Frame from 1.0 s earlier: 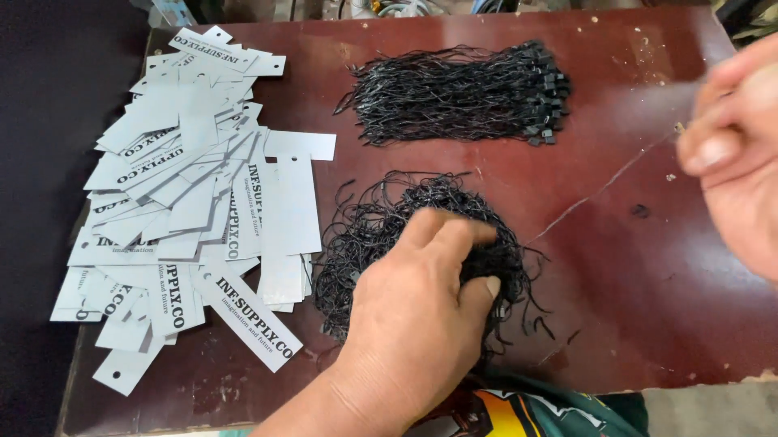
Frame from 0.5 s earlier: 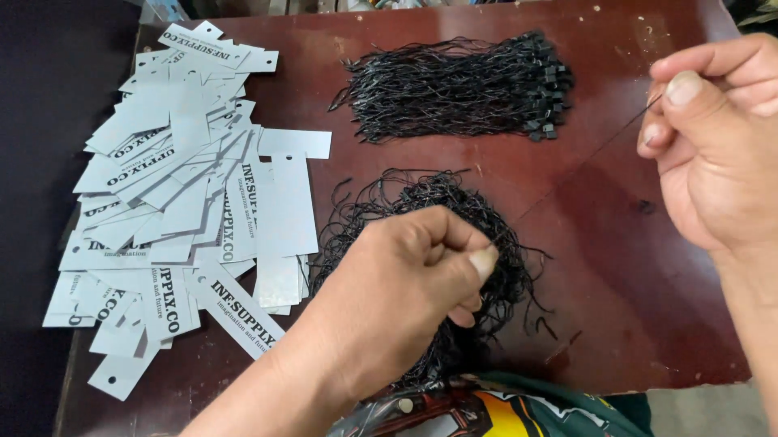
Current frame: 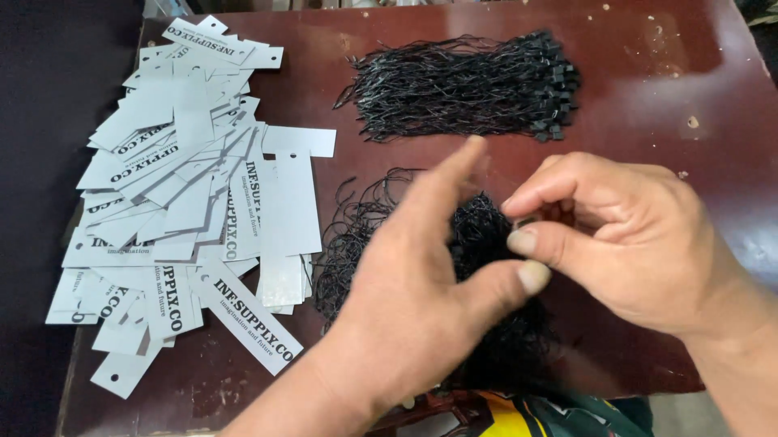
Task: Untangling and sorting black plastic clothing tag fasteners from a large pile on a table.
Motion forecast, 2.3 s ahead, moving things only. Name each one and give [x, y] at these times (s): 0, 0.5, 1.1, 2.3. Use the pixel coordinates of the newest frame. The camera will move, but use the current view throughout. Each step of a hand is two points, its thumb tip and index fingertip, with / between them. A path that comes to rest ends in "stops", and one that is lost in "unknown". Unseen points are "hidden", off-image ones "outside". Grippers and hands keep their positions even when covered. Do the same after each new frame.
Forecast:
black string tag fastener: [515, 226] [498, 145] [474, 112] hidden
left hand: [526, 264]/[485, 159] [378, 177]/[377, 200] [374, 109]/[366, 125] [401, 164]/[414, 165]
right hand: [518, 226]/[519, 205] [612, 113]/[630, 100] [576, 99]/[580, 98] [530, 222]/[522, 216]

